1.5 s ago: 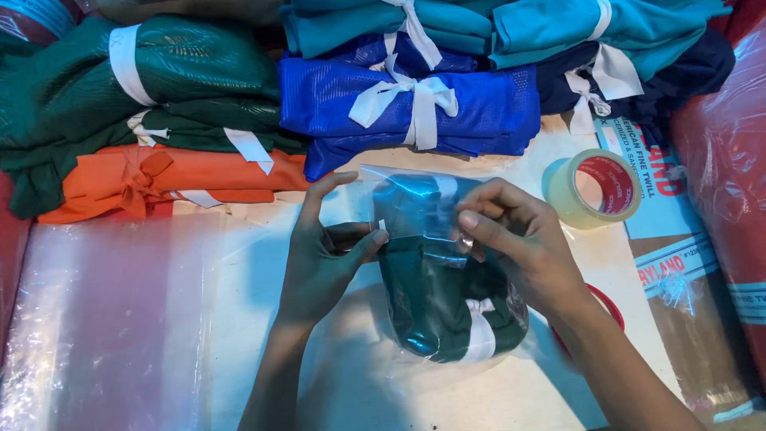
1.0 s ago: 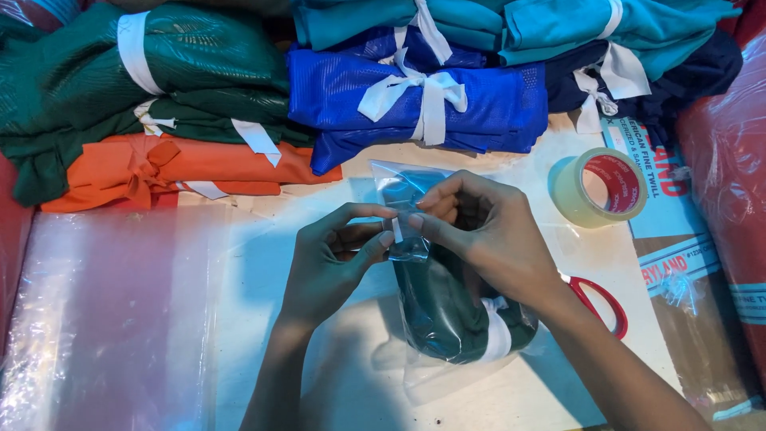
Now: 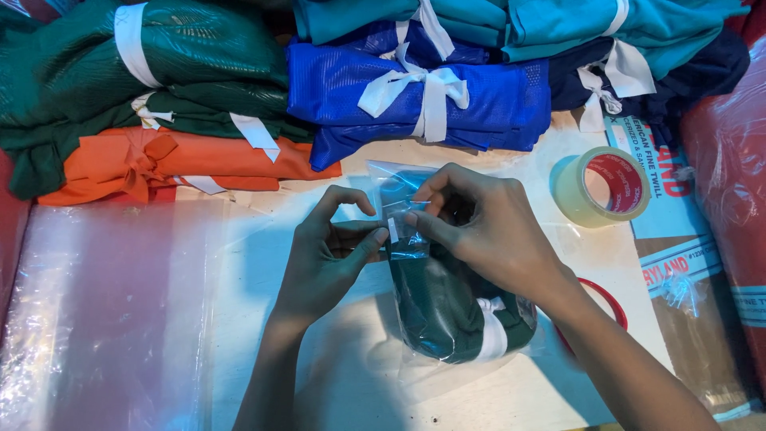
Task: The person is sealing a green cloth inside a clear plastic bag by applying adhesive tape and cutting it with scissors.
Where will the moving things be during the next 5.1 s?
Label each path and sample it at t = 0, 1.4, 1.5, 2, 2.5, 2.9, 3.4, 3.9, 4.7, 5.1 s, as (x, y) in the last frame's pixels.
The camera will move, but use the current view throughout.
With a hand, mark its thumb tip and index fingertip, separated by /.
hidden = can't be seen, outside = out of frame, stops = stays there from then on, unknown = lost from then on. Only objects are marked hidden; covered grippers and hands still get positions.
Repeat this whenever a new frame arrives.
green cloth in clear plastic bag: (452, 271) (458, 273) (460, 271) (451, 248) (455, 251) (457, 255) (456, 261) (464, 255) (449, 255) (435, 224)
left hand: (387, 234)/(373, 213) (407, 269)/(404, 211) (406, 264)/(401, 208) (382, 234)/(378, 188) (412, 234)/(407, 236) (409, 218)/(394, 257) (384, 206)/(385, 257) (433, 255)/(419, 233) (413, 207)/(400, 197) (348, 188)/(381, 176)
right hand: (407, 218)/(417, 205) (415, 261)/(410, 199) (419, 268)/(407, 196) (494, 187)/(544, 138) (489, 192)/(485, 174) (493, 186)/(489, 176) (487, 197)/(484, 184) (497, 187)/(497, 177) (472, 221)/(482, 175) (560, 173)/(496, 158)

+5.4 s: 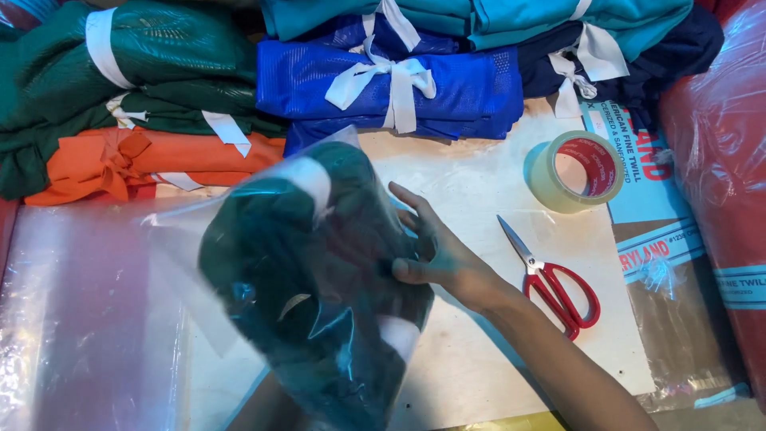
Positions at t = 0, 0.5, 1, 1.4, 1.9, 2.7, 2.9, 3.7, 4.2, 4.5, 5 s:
green cloth in clear plastic bag: (317, 275) (379, 231) (410, 252) (417, 262) (415, 264) (413, 292) (411, 286) (407, 238) (405, 224) (396, 206) (389, 174)
left hand: (313, 182)/(350, 173) (297, 198)/(331, 200) (357, 204)/(367, 219) (349, 194)/(371, 189) (353, 196)/(376, 201) (363, 194)/(361, 238) (342, 192)/(355, 235) (374, 212)/(369, 193) (378, 217)/(370, 193) (342, 216)/(341, 166) (370, 233)/(356, 193)
right hand: (389, 280)/(392, 186) (463, 186)/(444, 170) (484, 160)/(456, 170) (508, 141)/(472, 172) (474, 153)/(458, 176) (445, 190)/(451, 203) (445, 180)/(450, 196) (457, 168)/(448, 158) (451, 173)/(452, 149) (431, 188)/(429, 170) (425, 209)/(426, 184)

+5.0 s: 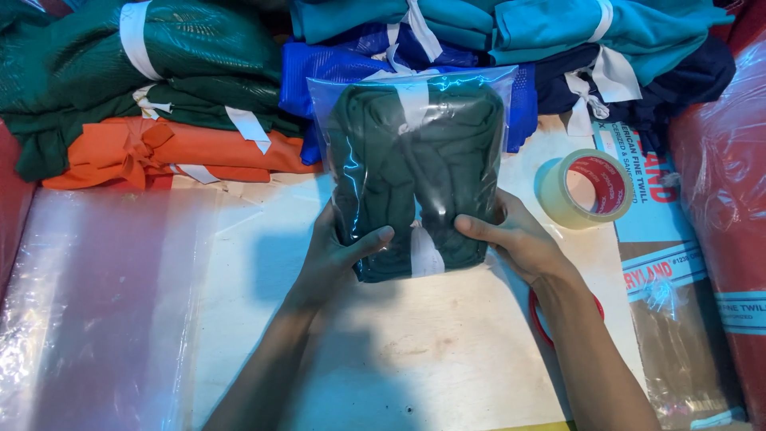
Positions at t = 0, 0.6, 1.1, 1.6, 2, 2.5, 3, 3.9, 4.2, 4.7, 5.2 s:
green cloth in clear plastic bag: (413, 177) (406, 176) (444, 219) (432, 238) (431, 237) (429, 210) (444, 173) (378, 166) (423, 178) (403, 220) (419, 286)
left hand: (392, 233)/(379, 194) (381, 206)/(377, 183) (406, 264)/(405, 211) (401, 270)/(402, 221) (394, 272)/(400, 223) (398, 256)/(396, 203) (417, 266)/(409, 214) (340, 263)/(374, 195) (342, 217)/(377, 224) (329, 194)/(349, 202) (377, 202)/(390, 209)
right hand: (447, 213)/(447, 189) (470, 176)/(445, 201) (507, 163)/(502, 162) (509, 171)/(511, 176) (516, 163)/(500, 167) (538, 164)/(500, 148) (478, 198)/(478, 177) (462, 230)/(433, 215) (466, 207)/(457, 179) (502, 183)/(464, 181) (471, 195)/(463, 201)

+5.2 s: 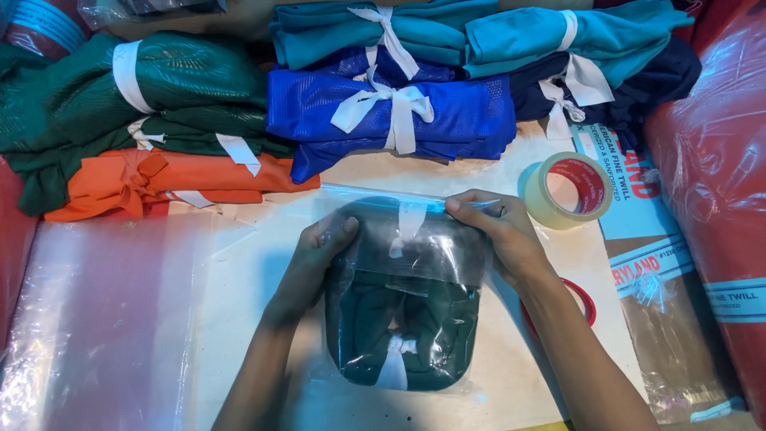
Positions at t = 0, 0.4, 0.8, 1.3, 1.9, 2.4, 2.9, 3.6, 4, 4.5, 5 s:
green cloth in clear plastic bag: (405, 293) (404, 290) (404, 289) (405, 284) (406, 271) (409, 250) (406, 248) (424, 236) (424, 240) (423, 244) (391, 253)
left hand: (358, 215)/(373, 221) (359, 205)/(369, 231) (356, 207)/(369, 232) (361, 204)/(373, 228) (342, 206)/(357, 223) (359, 209)/(365, 197) (358, 207)/(363, 189) (362, 190)/(375, 177) (369, 196)/(383, 182) (359, 198)/(380, 198) (335, 185)/(303, 160)
right hand: (449, 204)/(443, 210) (443, 202)/(440, 208) (441, 199)/(437, 196) (441, 196)/(441, 192) (454, 192)/(445, 184) (454, 191)/(445, 175) (448, 195)/(443, 177) (469, 187)/(471, 171) (470, 194)/(471, 175) (475, 192)/(466, 172) (439, 215)/(449, 207)

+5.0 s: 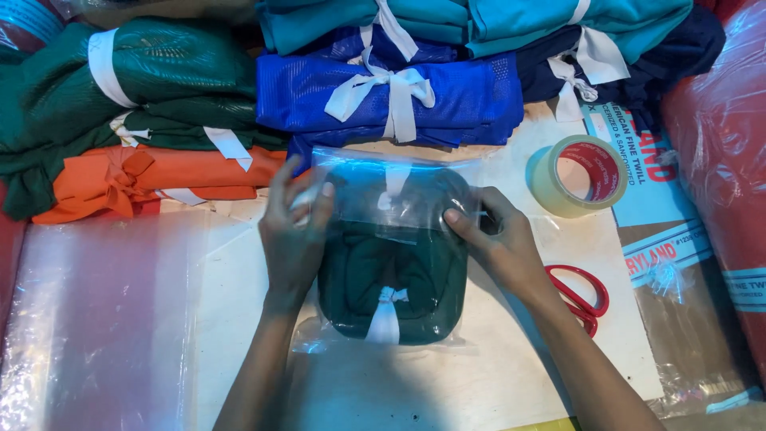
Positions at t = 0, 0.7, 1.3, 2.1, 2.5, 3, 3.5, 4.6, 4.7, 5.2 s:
green cloth in clear plastic bag: (393, 251) (402, 269) (405, 276) stops
roll of clear adhesive tape: (578, 175) (575, 165) (413, 148) (416, 156) (419, 156) (417, 154) (417, 156) stops
left hand: (330, 182)/(295, 155) (424, 268)/(407, 252) (419, 187)/(420, 149) (414, 192)/(425, 162) (418, 194)/(428, 165) (417, 195)/(430, 165) (418, 192)/(429, 162) (403, 190)/(422, 158) (405, 194)/(422, 159) (401, 187)/(422, 163)
right hand: (443, 211)/(453, 200) (555, 169)/(558, 181) (420, 193)/(416, 173) (439, 183)/(419, 182) (435, 185)/(419, 183) (435, 187)/(418, 185) (435, 188)/(418, 184) (446, 184)/(418, 171) stops

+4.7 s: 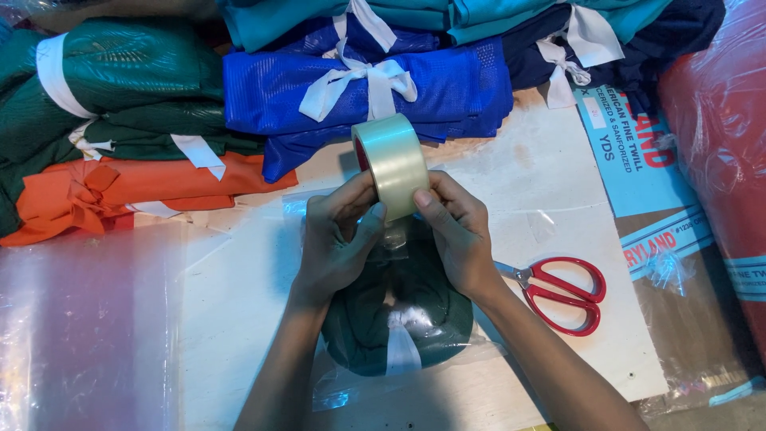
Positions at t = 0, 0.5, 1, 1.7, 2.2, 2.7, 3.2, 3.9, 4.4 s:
left hand: (384, 204)/(400, 164) (378, 196)/(401, 168) (381, 198)/(401, 165) (382, 197)/(400, 161) (382, 191)/(401, 161) (381, 196)/(398, 167) (414, 206)/(418, 168) (404, 214)/(410, 168) (402, 217)/(402, 161)
right hand: (428, 191)/(399, 177) (427, 192)/(398, 178) (423, 193)/(395, 180) (421, 192)/(394, 177) (423, 191)/(395, 176) (420, 193)/(393, 179) (422, 203)/(396, 193) (427, 201)/(401, 189) (431, 202)/(402, 188)

